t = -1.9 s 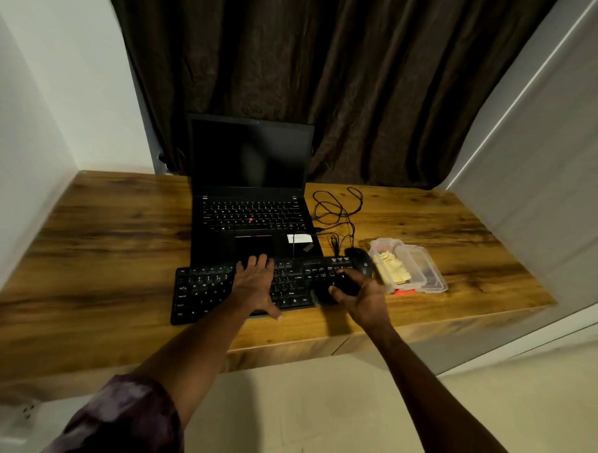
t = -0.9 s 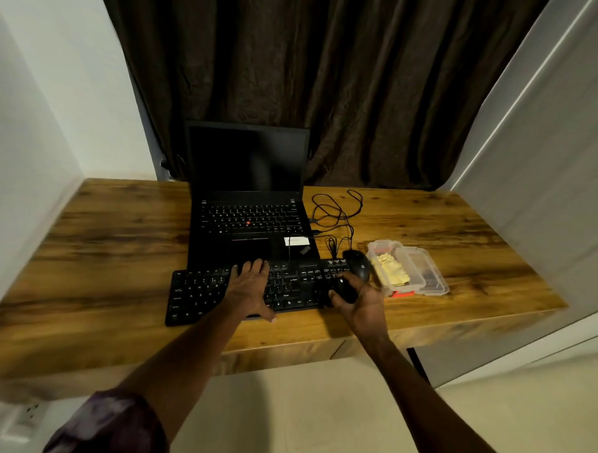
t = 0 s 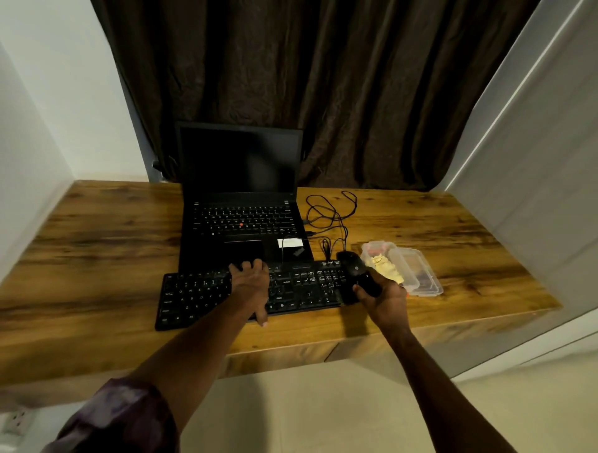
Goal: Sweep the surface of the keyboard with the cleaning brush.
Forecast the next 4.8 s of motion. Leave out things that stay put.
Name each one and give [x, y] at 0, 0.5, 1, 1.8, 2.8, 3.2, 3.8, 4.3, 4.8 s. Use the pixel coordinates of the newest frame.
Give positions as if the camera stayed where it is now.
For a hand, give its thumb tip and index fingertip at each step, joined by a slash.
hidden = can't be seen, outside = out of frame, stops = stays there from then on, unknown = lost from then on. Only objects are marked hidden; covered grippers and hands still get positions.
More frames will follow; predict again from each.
black cleaning brush: [364, 284] [352, 287] [342, 280] [364, 275] [336, 277] [347, 272] [354, 269] [366, 268] [356, 266]
right hand: [356, 290]/[362, 272] [343, 293]/[349, 273] [335, 282]/[343, 262] [357, 279]/[363, 263] [327, 278]/[337, 256] [338, 278]/[346, 258] [347, 272]/[352, 260] [361, 274]/[364, 268] [348, 272]/[352, 259]

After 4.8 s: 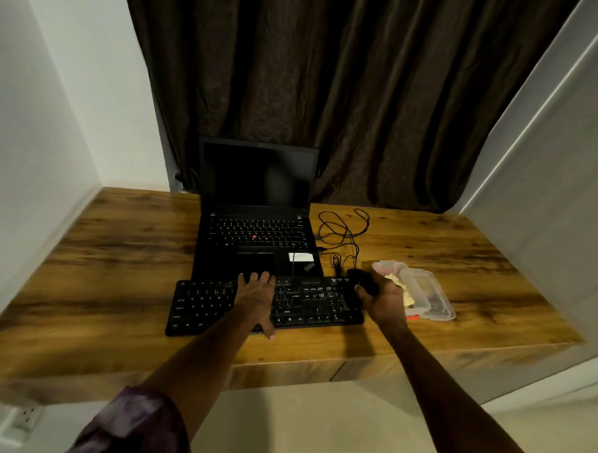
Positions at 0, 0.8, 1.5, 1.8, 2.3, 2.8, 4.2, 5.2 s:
black cleaning brush: [365, 284] [358, 279] [343, 276] [366, 281] [354, 278] [344, 293] [351, 289] [361, 292]
right hand: [358, 289]/[362, 277] [349, 279]/[354, 268] [334, 278]/[338, 263] [361, 281]/[363, 273] [349, 279]/[353, 265] [346, 293]/[335, 273] [357, 290]/[341, 270] [365, 293]/[346, 274]

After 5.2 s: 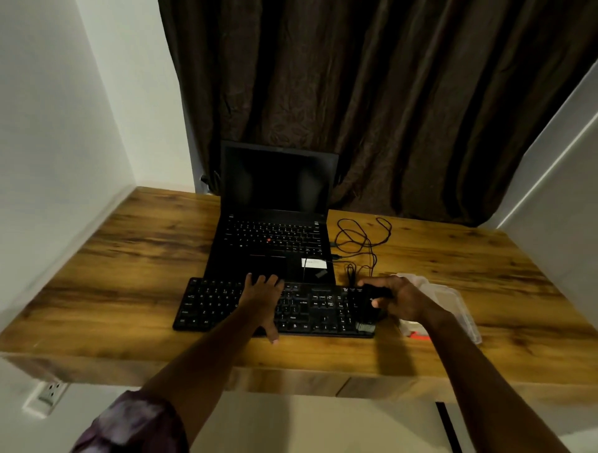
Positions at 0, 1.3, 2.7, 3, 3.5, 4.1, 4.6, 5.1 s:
black cleaning brush: [371, 305] [360, 271] [371, 275] [343, 272] [355, 281] [348, 283] [329, 281] [320, 282]
right hand: [376, 306]/[356, 284] [357, 275]/[361, 263] [366, 278]/[369, 266] [336, 277]/[339, 263] [348, 285]/[353, 270] [339, 287]/[345, 276] [322, 285]/[327, 271] [314, 288]/[316, 274]

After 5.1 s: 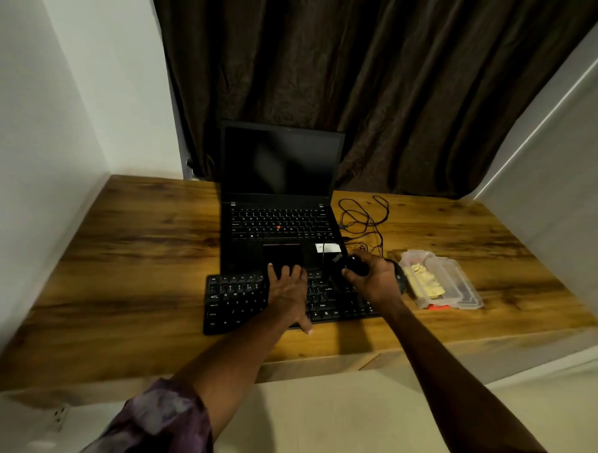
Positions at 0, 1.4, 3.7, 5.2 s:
black cleaning brush: [350, 268] [380, 281] [306, 256] [329, 271]
left hand: [310, 330]/[301, 267] [312, 332]/[301, 268] [217, 342]/[205, 269] [212, 344]/[206, 263]
right hand: [345, 274]/[346, 261] [369, 288]/[377, 269] [298, 258]/[306, 238] [322, 275]/[333, 257]

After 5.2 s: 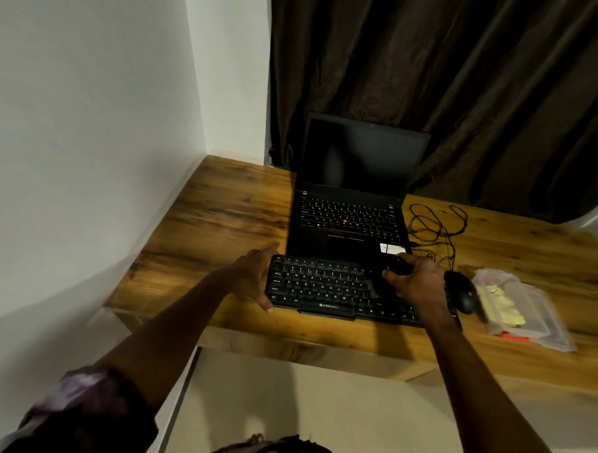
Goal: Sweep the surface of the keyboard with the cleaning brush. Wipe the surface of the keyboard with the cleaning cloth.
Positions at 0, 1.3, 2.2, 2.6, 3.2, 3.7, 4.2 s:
black cleaning brush: [392, 272] [495, 314] [508, 349] stops
yellow cleaning cloth: [502, 305] [502, 305] [502, 305] [502, 305] [502, 305] [494, 297] [512, 281]
left hand: [273, 314]/[277, 241] [291, 325]/[287, 262] [422, 340]/[418, 298] [421, 335]/[414, 295] [419, 333]/[414, 293] [412, 335]/[402, 291] [407, 324]/[401, 286]
right hand: [385, 273]/[399, 258] [489, 315]/[497, 310] [526, 351]/[531, 354] [530, 352]/[535, 354] [500, 310]/[501, 292] [490, 310]/[492, 292] [526, 275]/[519, 270]

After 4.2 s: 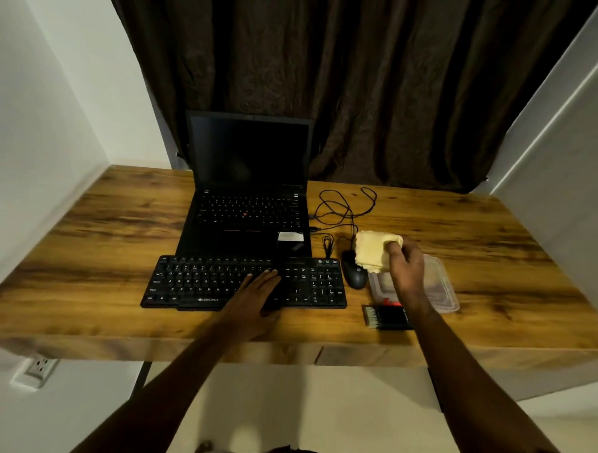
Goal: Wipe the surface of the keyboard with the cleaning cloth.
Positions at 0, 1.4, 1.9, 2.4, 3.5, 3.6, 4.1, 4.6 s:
yellow cleaning cloth: [377, 251] [170, 250] [171, 259] [175, 262] [194, 259] [185, 259] [201, 261] [225, 261]
left hand: [282, 307]/[279, 270] [141, 316]/[161, 248] [144, 314]/[161, 248] [146, 313]/[164, 249] stops
right hand: [389, 243]/[385, 239] [176, 255]/[166, 245] [186, 267]/[164, 251] [184, 270]/[173, 254] [202, 269]/[192, 252] [190, 275]/[180, 256] [208, 275]/[197, 255] [233, 277]/[224, 255]

